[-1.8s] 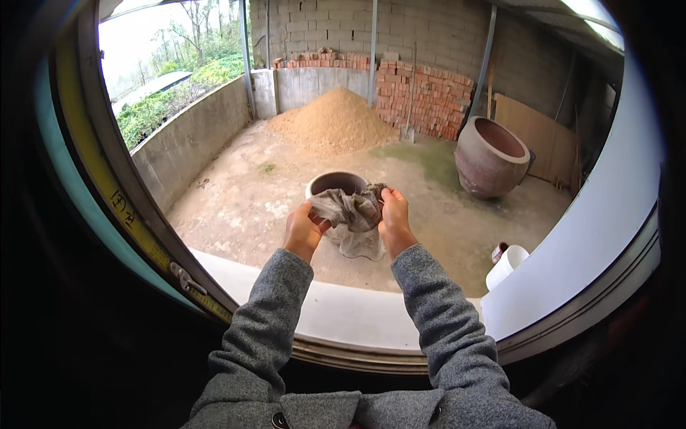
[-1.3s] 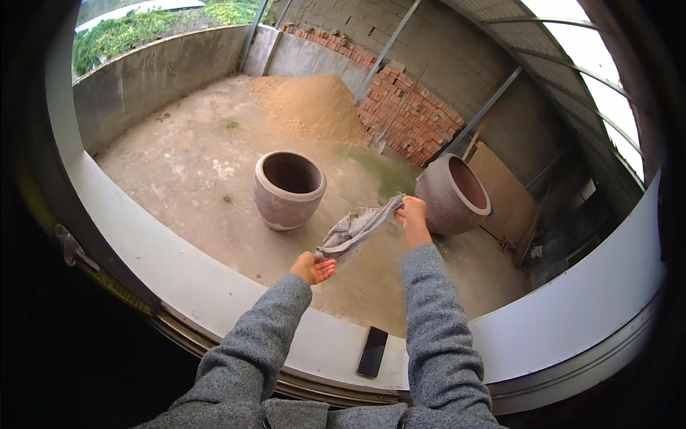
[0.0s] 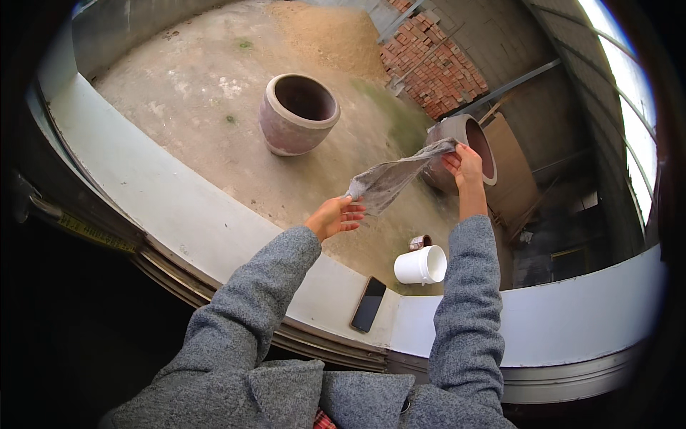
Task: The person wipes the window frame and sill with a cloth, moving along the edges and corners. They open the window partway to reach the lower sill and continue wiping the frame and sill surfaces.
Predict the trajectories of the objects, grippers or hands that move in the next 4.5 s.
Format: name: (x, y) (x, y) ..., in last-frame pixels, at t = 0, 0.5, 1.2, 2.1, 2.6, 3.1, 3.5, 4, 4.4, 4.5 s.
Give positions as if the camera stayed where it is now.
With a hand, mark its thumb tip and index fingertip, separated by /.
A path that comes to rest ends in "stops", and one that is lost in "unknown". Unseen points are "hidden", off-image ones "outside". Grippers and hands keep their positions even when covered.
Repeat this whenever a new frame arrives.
gray cleaning cloth: (392, 177) (397, 174) (371, 198) (388, 181) (399, 276) (226, 225) (343, 160) (293, 273) (380, 183) (401, 212)
left hand: (353, 198)/(364, 201) (345, 201)/(356, 203) (358, 226)/(359, 226) (339, 173)/(343, 176) (350, 263)/(352, 271) (221, 143)/(224, 150) (287, 118)/(301, 122) (300, 188)/(299, 199) (301, 126)/(308, 131) (321, 139)/(331, 145)
right hand: (460, 147)/(454, 144) (466, 156)/(459, 151) (444, 162)/(439, 162) (456, 170)/(449, 165) (467, 264)/(460, 259) (253, 210)/(246, 210) (419, 176)/(413, 167) (372, 250)/(364, 246) (453, 233)/(447, 224) (484, 255)/(480, 243)

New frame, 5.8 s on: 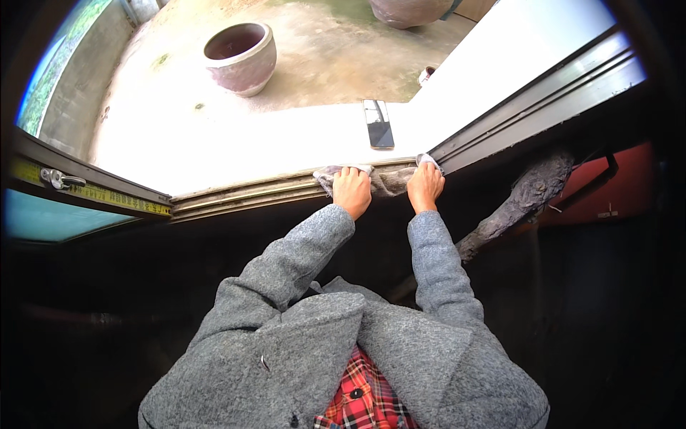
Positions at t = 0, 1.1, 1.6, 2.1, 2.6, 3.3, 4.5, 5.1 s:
gray cleaning cloth: (386, 178) (264, 198) (226, 212) (212, 210) (208, 217) (181, 305) (219, 253) (242, 196)
left hand: (366, 183)/(362, 180) (248, 190)/(245, 192) (198, 203)/(197, 203) (195, 201)/(195, 198) (185, 202)/(188, 199) (150, 333)/(151, 324) (170, 267)/(171, 253) (201, 206)/(200, 205)
right hand: (418, 172)/(421, 169) (272, 187)/(271, 185) (228, 197)/(232, 200) (206, 200)/(205, 195) (192, 201)/(190, 201) (199, 253)/(195, 251) (289, 223)/(282, 217) (262, 201)/(271, 176)

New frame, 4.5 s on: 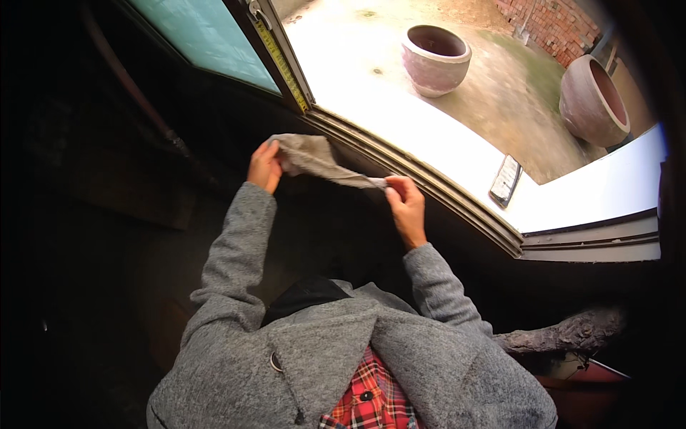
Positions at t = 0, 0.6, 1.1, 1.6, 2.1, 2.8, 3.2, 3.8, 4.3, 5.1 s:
gray cleaning cloth: (319, 163) (369, 146) (351, 132) (296, 124) (240, 174) (272, 169) (329, 137) (344, 141) (325, 124) (242, 178)
left hand: (274, 140)/(283, 134) (333, 128)/(332, 127) (340, 117)/(337, 122) (284, 116)/(291, 116) (197, 175)/(206, 174) (223, 146)/(230, 144) (307, 117)/(308, 122) (328, 117)/(328, 120) (352, 120)/(347, 125) (203, 184)/(214, 182)
right hand: (389, 188)/(387, 180) (382, 160)/(402, 150) (344, 138)/(355, 127) (302, 129)/(299, 120) (278, 146)/(272, 148) (318, 154)/(312, 151) (351, 164)/(348, 153) (358, 144)/(368, 132) (358, 128)/(354, 125) (273, 154)/(269, 154)

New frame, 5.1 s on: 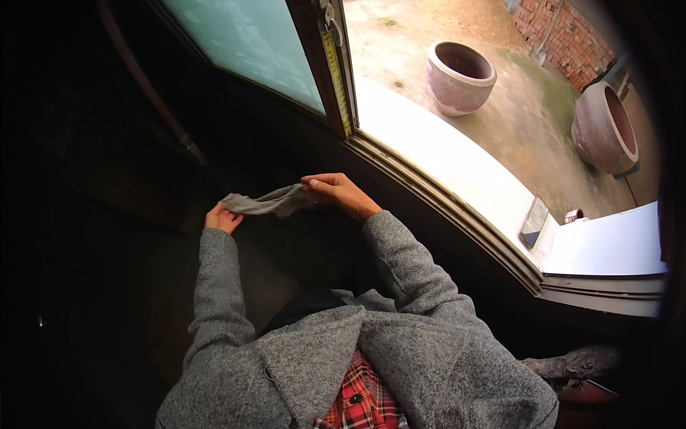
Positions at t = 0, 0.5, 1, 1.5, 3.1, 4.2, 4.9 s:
gray cleaning cloth: (270, 201) (318, 170) (396, 173) (373, 160) (328, 193) (432, 194) (383, 157)
left hand: (223, 201)/(234, 198) (266, 154)/(275, 149) (374, 141)/(370, 145) (411, 158)/(407, 162) (270, 152)/(278, 150) (401, 163)/(398, 161) (379, 141)/(375, 146)
right hand: (314, 184)/(307, 181) (382, 195)/(380, 180) (408, 184)/(425, 170) (413, 173)/(417, 166) (388, 224)/(387, 207) (468, 219)/(476, 212) (387, 165)/(394, 152)

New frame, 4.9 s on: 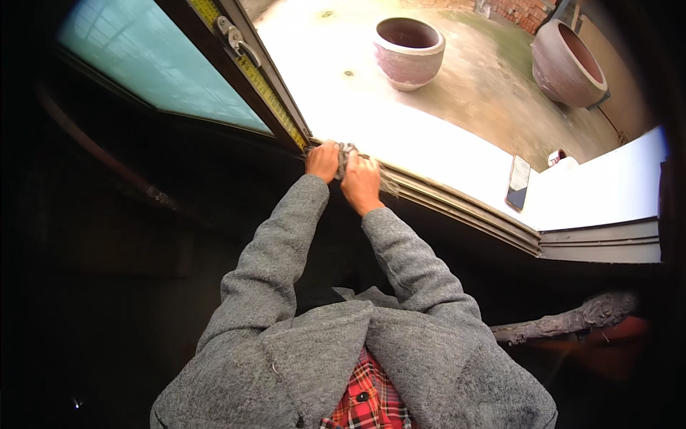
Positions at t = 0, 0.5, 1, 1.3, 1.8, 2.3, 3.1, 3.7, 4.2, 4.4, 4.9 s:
gray cleaning cloth: (345, 159) (303, 171) (255, 231) (262, 214) (348, 175) (365, 189) (409, 241) (465, 252) (489, 274) (490, 272) (498, 246)
left hand: (337, 144)/(334, 149) (288, 170)/(297, 168) (199, 230)/(208, 224) (194, 202)/(202, 197) (309, 138)/(308, 138) (340, 151)/(335, 152) (384, 203)/(392, 207) (414, 226)/(424, 226) (450, 252)/(461, 251) (457, 247)/(464, 244) (478, 236)/(480, 234)
right hand: (351, 166)/(355, 151) (311, 172)/(304, 163) (285, 224)/(278, 215) (319, 210)/(313, 197) (382, 218)/(380, 200) (397, 220)/(395, 206) (456, 260)/(444, 252) (511, 279)/(511, 265) (524, 281)/(520, 275) (528, 281)/(521, 275) (515, 251)/(532, 249)

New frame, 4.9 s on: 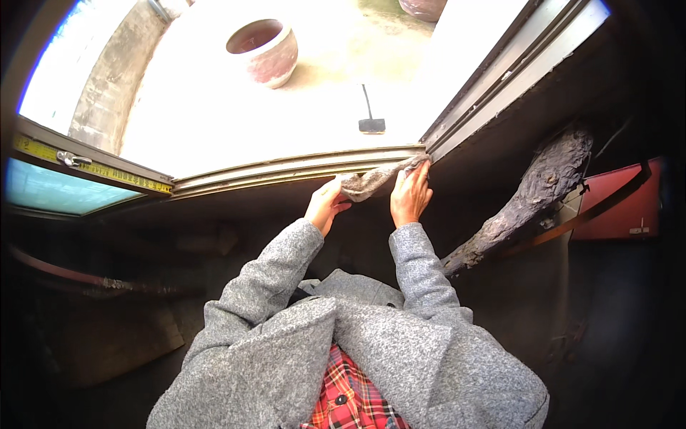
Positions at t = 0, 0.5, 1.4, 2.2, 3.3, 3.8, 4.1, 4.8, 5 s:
gray cleaning cloth: (375, 179) (373, 183) (258, 204) (326, 200) (368, 187) (358, 188) (326, 192) (365, 191) (366, 196)
left hand: (339, 182)/(347, 179) (333, 176)/(342, 175) (243, 208)/(254, 202) (258, 199)/(273, 192) (334, 178)/(344, 180) (321, 179)/(331, 179) (296, 185)/(306, 182) (323, 187)/(335, 187) (325, 187)/(336, 187)
right hand: (403, 174)/(424, 163) (415, 163)/(420, 164) (262, 194)/(262, 197) (393, 192)/(378, 192) (403, 164)/(405, 168) (399, 161)/(403, 166) (347, 172)/(350, 174) (405, 166)/(407, 170) (409, 169)/(407, 174)

